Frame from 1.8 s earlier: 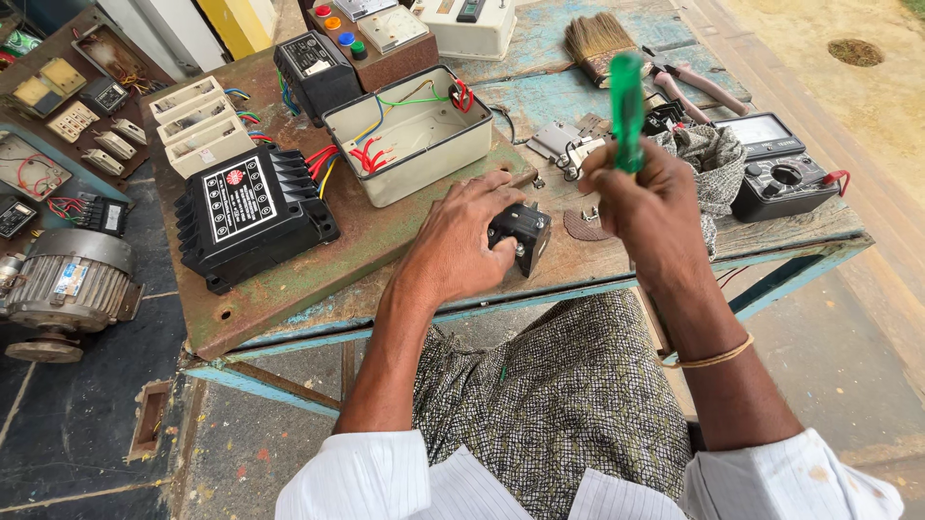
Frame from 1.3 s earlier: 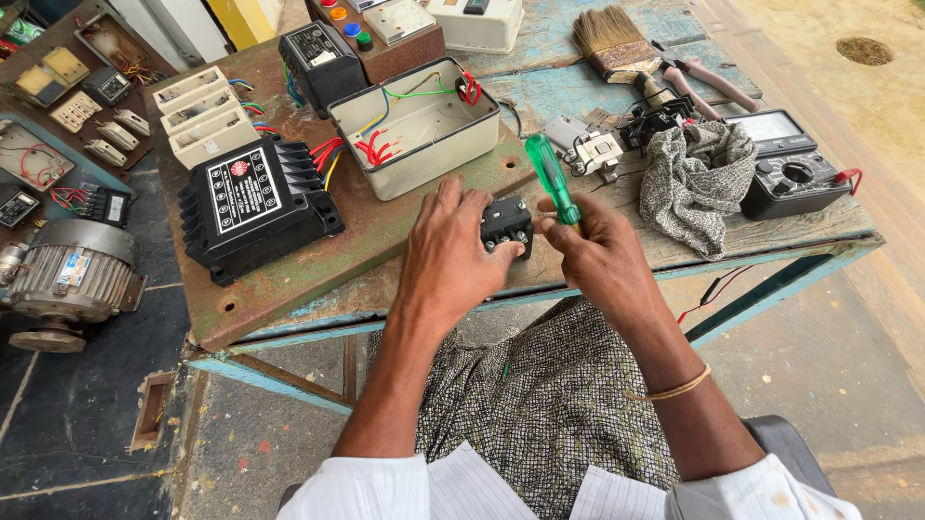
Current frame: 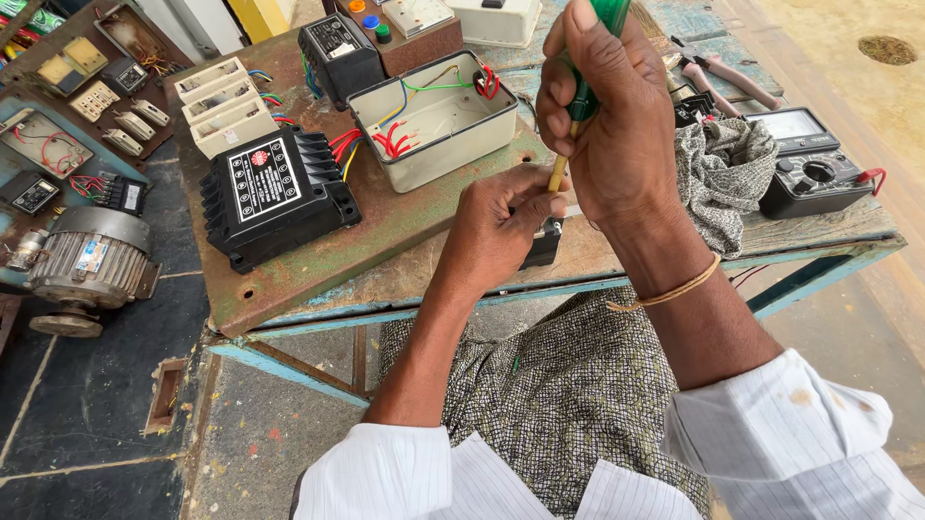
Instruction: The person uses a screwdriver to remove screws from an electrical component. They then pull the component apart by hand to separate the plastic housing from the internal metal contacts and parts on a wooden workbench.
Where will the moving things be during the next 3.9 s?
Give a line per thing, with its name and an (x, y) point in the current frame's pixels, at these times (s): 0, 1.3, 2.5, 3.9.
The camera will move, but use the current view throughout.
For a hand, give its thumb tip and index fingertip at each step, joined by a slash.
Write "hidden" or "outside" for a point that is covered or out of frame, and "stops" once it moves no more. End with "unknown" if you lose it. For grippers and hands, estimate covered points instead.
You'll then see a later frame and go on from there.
green-handled screwdriver: (582, 98) (557, 107) (535, 101) (548, 117)
black contactor cover with metal bracket: (549, 224) (544, 225) (534, 238) hidden
left hand: (564, 198)/(562, 187) (552, 194)/(564, 191) (550, 198)/(559, 201) (563, 204)/(548, 210)
right hand: (592, 18)/(564, 65) (571, 18)/(524, 45) (559, 28)/(503, 101) (516, 170)/(525, 136)

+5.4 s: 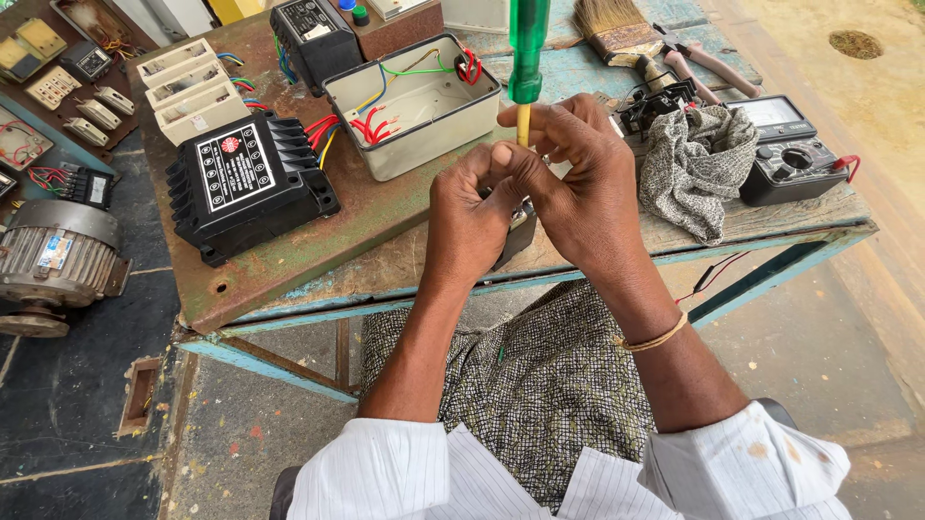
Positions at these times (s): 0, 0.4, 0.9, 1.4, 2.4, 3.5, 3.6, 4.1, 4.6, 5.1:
green-handled screwdriver: (525, 87) (516, 87) (665, 126) (623, 176) stops
black contactor body with metal terminals: (516, 235) (518, 234) (514, 227) (493, 221) (496, 230) stops
black contactor cover with metal bracket: (520, 211) (518, 208) (514, 205) (492, 185) (495, 193) stops
left hand: (531, 174)/(531, 165) (532, 176)/(525, 162) (511, 231)/(519, 185) (452, 179)/(465, 148) (471, 165)/(473, 162) (481, 168)/(470, 170) stops
right hand: (497, 154)/(508, 112) (494, 160)/(500, 117) (681, 156)/(681, 142) (526, 217)/(539, 206) (515, 221)/(528, 214) (521, 212)/(525, 204) (519, 218)/(533, 209) (522, 211)/(528, 203) (512, 217)/(527, 207) (521, 210)/(527, 199)

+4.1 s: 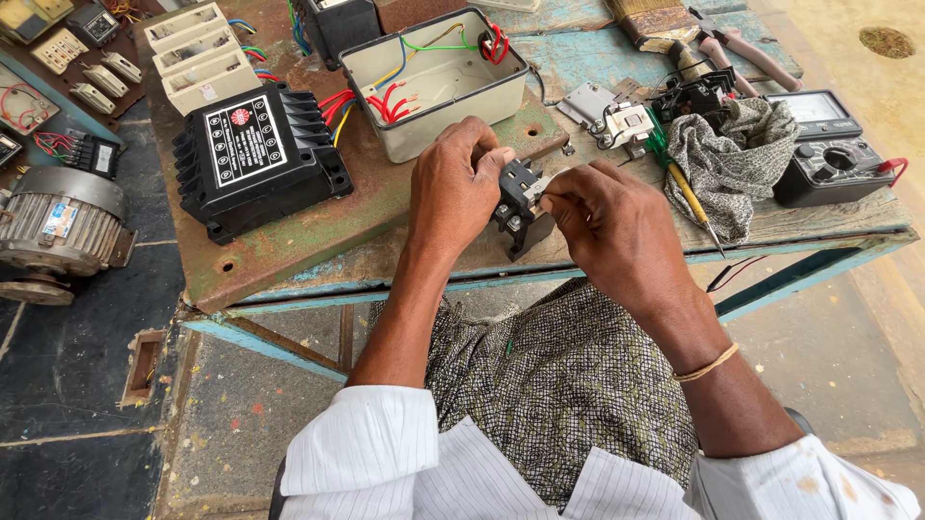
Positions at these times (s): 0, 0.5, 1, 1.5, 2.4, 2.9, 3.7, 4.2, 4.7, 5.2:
black contactor body with metal terminals: (520, 222) (519, 224) (522, 222) (520, 215) (509, 200) stops
black contactor cover with metal bracket: (522, 183) (519, 183) (521, 184) (523, 180) (619, 141) (651, 170) (643, 165) stops
left hand: (504, 155)/(488, 158) (500, 153)/(492, 147) (504, 151)/(488, 150) (536, 228)/(496, 130) (635, 179)/(591, 94) (667, 221)/(628, 125) (612, 211)/(610, 144) (612, 212)/(612, 149) (612, 213)/(614, 148) (612, 225)/(613, 173)
right hand: (545, 203)/(552, 194) (534, 208)/(550, 199) (545, 202)/(551, 191) (538, 204)/(558, 197) (715, 128)/(680, 128) (690, 163)/(649, 161) (637, 175)/(663, 162) (640, 174)/(662, 193) (660, 160)/(671, 161) (698, 180)/(690, 164)

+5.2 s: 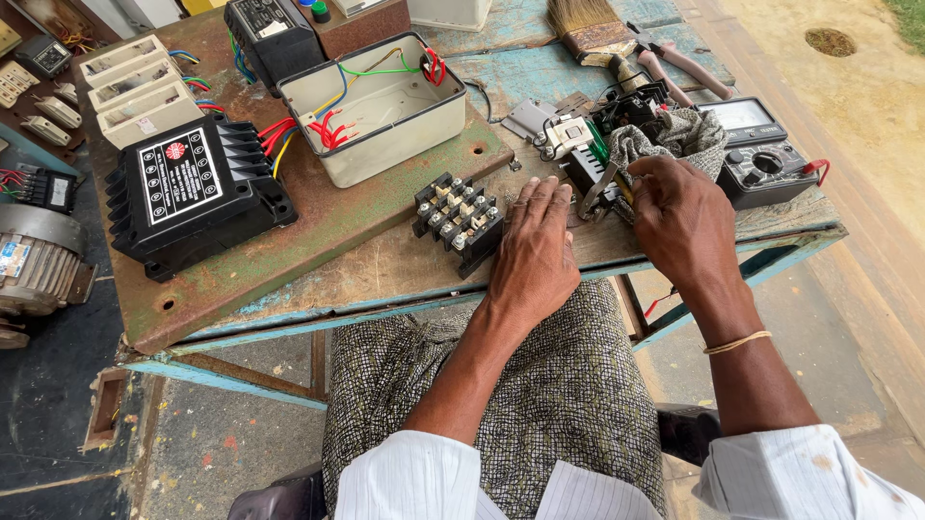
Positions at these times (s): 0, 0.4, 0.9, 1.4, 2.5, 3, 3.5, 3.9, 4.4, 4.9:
left hand: (565, 235)/(561, 184) (524, 231)/(530, 193) (490, 251)/(425, 175) (479, 257)/(444, 191) (477, 250)/(459, 222) (475, 252)/(457, 221) (475, 252)/(457, 218) (473, 252)/(443, 200) (484, 253)/(451, 203) (479, 256)/(457, 201)
right hand: (640, 187)/(633, 172) (613, 187)/(614, 181) (509, 236)/(499, 206) (492, 221)/(491, 206) (472, 213)/(488, 207) (478, 205)/(476, 202) (471, 222)/(477, 208) (495, 181)/(497, 188) (470, 196)/(487, 186) (467, 195)/(485, 189)

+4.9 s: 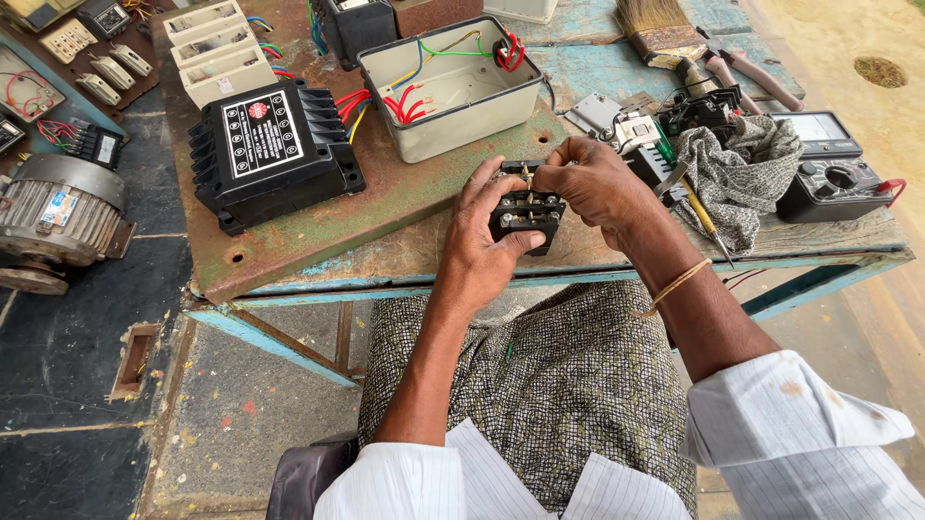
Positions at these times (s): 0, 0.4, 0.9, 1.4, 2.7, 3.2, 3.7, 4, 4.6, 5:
left hand: (538, 242)/(524, 185) (539, 241)/(524, 187) (539, 240)/(522, 187) (539, 239)/(525, 187) (538, 241)/(520, 184) (540, 240)/(522, 183) (540, 240)/(512, 169) (542, 241)/(508, 164) (547, 244)/(523, 170) (548, 243)/(519, 169)
right hand: (533, 180)/(550, 177) (540, 178)/(559, 173) (542, 179)/(557, 171) (537, 178)/(550, 170) (543, 183)/(546, 171) (535, 183)/(539, 173) (534, 188)/(542, 179) (541, 180)/(546, 180) (590, 153)/(593, 149) (569, 171)/(561, 167)

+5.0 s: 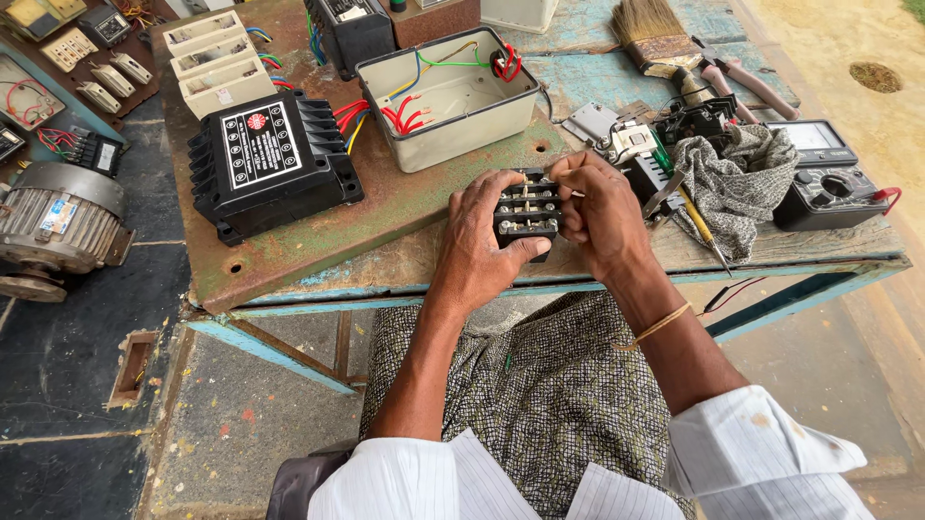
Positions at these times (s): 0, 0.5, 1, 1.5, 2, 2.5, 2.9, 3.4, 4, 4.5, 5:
left hand: (546, 249)/(518, 176) (548, 250)/(521, 178) (547, 250)/(521, 176) (546, 248)/(521, 176) (543, 250)/(519, 178) (546, 250)/(519, 177) (547, 248)/(517, 175) (546, 251)/(518, 176) (548, 247)/(511, 169) (588, 269)/(590, 255) (616, 319)/(612, 302)
right hand: (567, 178)/(559, 174) (548, 203)/(549, 182) (537, 192)/(537, 189) (606, 152)/(591, 151) (535, 167)/(550, 166) (530, 175)/(530, 165) (534, 179)/(535, 173) (531, 175)/(541, 174) (592, 161)/(598, 173) (611, 256)/(597, 265) (656, 271)/(627, 258)

